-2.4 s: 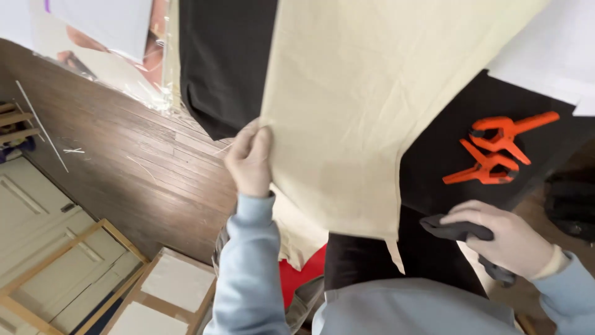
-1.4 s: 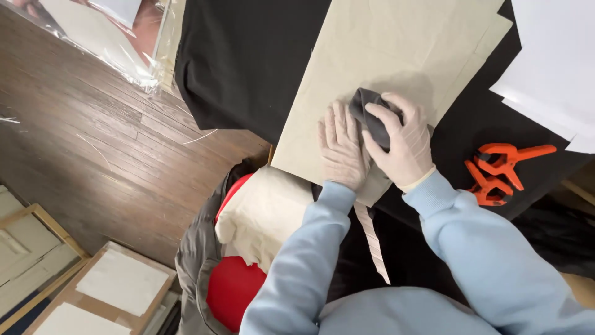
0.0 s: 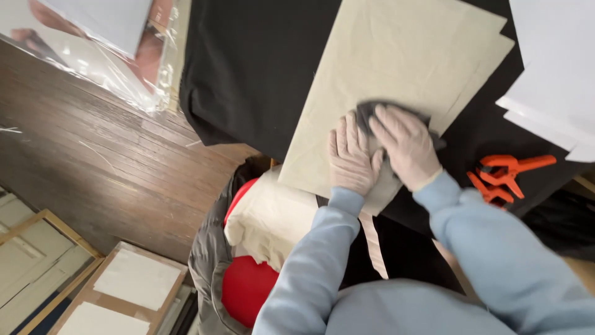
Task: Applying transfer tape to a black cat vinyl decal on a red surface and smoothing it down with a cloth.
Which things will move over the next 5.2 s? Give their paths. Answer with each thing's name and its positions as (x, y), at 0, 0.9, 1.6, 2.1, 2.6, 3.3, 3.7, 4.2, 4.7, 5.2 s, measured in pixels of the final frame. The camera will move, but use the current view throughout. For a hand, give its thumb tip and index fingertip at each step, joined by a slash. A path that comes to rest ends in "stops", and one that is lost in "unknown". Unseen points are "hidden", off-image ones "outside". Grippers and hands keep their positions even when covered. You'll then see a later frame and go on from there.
dark grey cloth: (392, 119) (367, 74) (355, 80) (364, 96) (362, 76) (436, 161) (416, 136) (396, 199) (398, 155) (403, 145)
left hand: (381, 153)/(355, 122) (379, 153)/(356, 121) (381, 147)/(358, 116) (382, 151)/(362, 118) (374, 158)/(363, 124) (365, 141)/(360, 117) (388, 81)/(406, 69) (391, 86)/(392, 85) (385, 95)/(393, 85) (403, 94)/(411, 88)
right hand: (385, 139)/(374, 118) (362, 92)/(340, 79) (352, 100)/(329, 95) (359, 117)/(337, 111) (352, 93)/(330, 88) (441, 182)/(415, 174) (393, 156)/(372, 149) (383, 221)/(364, 213) (360, 171)/(351, 159) (373, 171)/(354, 157)

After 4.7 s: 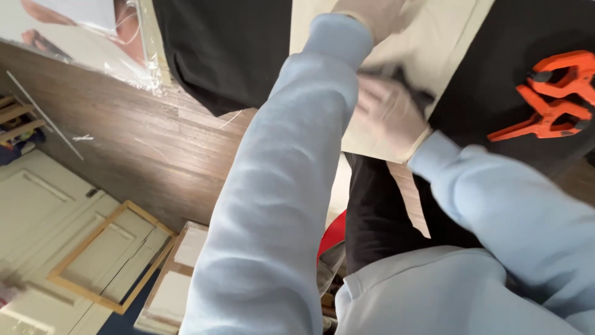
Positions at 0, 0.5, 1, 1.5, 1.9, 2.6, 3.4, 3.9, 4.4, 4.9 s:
dark grey cloth: (398, 86) (400, 71) (341, 135) (391, 72) (331, 157) (368, 50) (377, 1) outside (366, 22) (388, 72)
left hand: (388, 19)/(397, 5) (403, 10)/outside (396, 16)/(408, 6) (391, 11)/(402, 2) (392, 15)/outside (371, 120)/(361, 85) (368, 129)/(361, 93) (367, 126)/(361, 91) (368, 123)/(360, 90) (375, 117)/(363, 86)
right hand: (357, 113)/(344, 101) (369, 109)/(343, 96) (303, 147)/(294, 132) (347, 90)/(327, 75) (293, 166)/(286, 155) (362, 79)/(340, 72) (354, 22)/(339, 17) (333, 26)/(309, 16) (356, 49)/(333, 42) (391, 84)/(367, 67)

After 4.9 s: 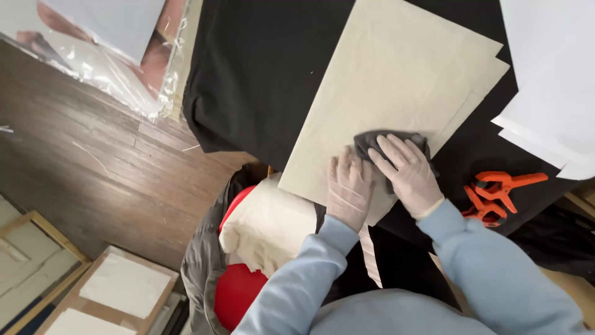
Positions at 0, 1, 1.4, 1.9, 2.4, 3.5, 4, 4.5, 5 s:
folded cream fabric sheet: (390, 107) (390, 107) (390, 107) (390, 107) (390, 107) (384, 113) (260, 58) (245, 60) (245, 60)
dark grey cloth: (392, 149) (430, 112) (407, 140) (401, 133) (371, 147) (482, 190) (514, 159) stops
red panel with black cat decal: hidden hidden hidden hidden hidden hidden (396, 131) (396, 131) (391, 120)
left hand: (368, 180)/(365, 152) (369, 100)/(403, 65) (392, 103)/(412, 69) (377, 93)/(416, 74) (381, 83)/(423, 69) (324, 134)/(298, 103) (190, 74)/(186, 60) (239, 100)/(224, 73) (322, 153)/(306, 124)
right hand: (392, 159)/(375, 140) (422, 126)/(407, 110) (390, 167)/(375, 149) (371, 162)/(355, 148) (330, 182)/(319, 167) (483, 203)/(490, 185) (472, 177)/(498, 154) (411, 193)/(427, 167) (415, 179)/(426, 155)

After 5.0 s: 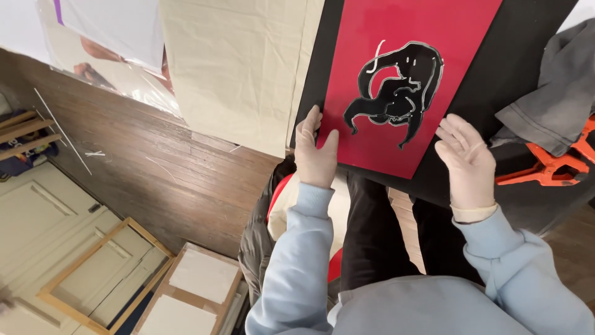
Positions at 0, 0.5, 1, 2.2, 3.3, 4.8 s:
folded cream fabric sheet: (242, 51) (242, 51) (242, 51) (258, 75) (398, 83) (360, 94)
dark grey cloth: (556, 98) (556, 98) hidden hidden (465, 149) (358, 115)
red panel with black cat decal: (400, 84) (424, 83) (455, 79) (443, 76) hidden hidden
left hand: (335, 132)/(313, 105) (329, 129)/(329, 108) (339, 141)/(338, 121) (216, 155)/(213, 156) (333, 178)/(327, 167) (406, 164)/(394, 130)
right hand: (440, 146)/(450, 117) (465, 144)/(471, 115) (500, 163)/(495, 145) unknown

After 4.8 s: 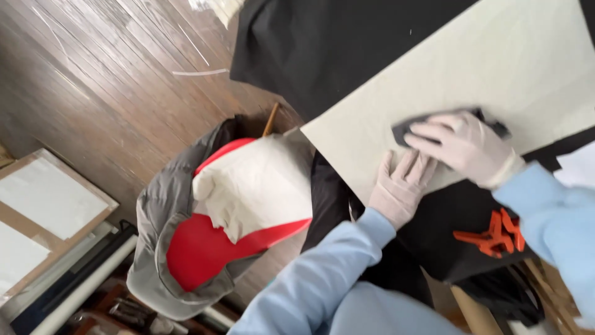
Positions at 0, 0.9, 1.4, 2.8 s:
folded cream fabric sheet: (465, 102) (465, 102) (465, 102) (506, 115)
dark grey cloth: (446, 126) (425, 118) (420, 128) (587, 177)
left hand: (420, 192)/(434, 157) (422, 197)/(438, 166) (418, 187)/(429, 165) (375, 108)/(376, 84)
right hand: (437, 151)/(409, 136) (406, 146)/(388, 136) (400, 159)/(379, 148) (593, 184)/(587, 173)

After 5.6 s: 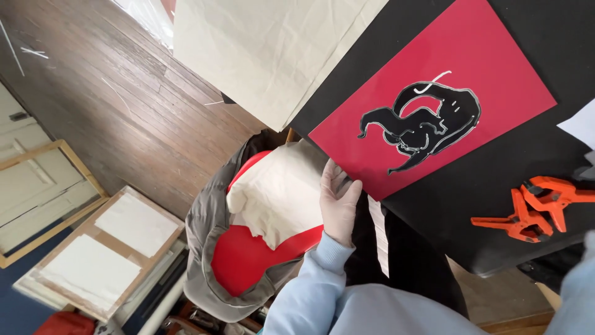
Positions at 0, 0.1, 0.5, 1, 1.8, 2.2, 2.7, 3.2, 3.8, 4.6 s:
dark grey cloth: hidden hidden (424, 107) (417, 99) (423, 103) (401, 62) (425, 107) (357, 71) (421, 103) (413, 105)
left hand: (358, 185)/(334, 160) (359, 186)/(331, 161) (385, 179)/(376, 148) (383, 176)/(376, 140) (384, 177)/(378, 140) (384, 177)/(378, 139) (380, 179)/(375, 140) (377, 180)/(377, 142) (376, 179)/(373, 138) (378, 177)/(372, 136)

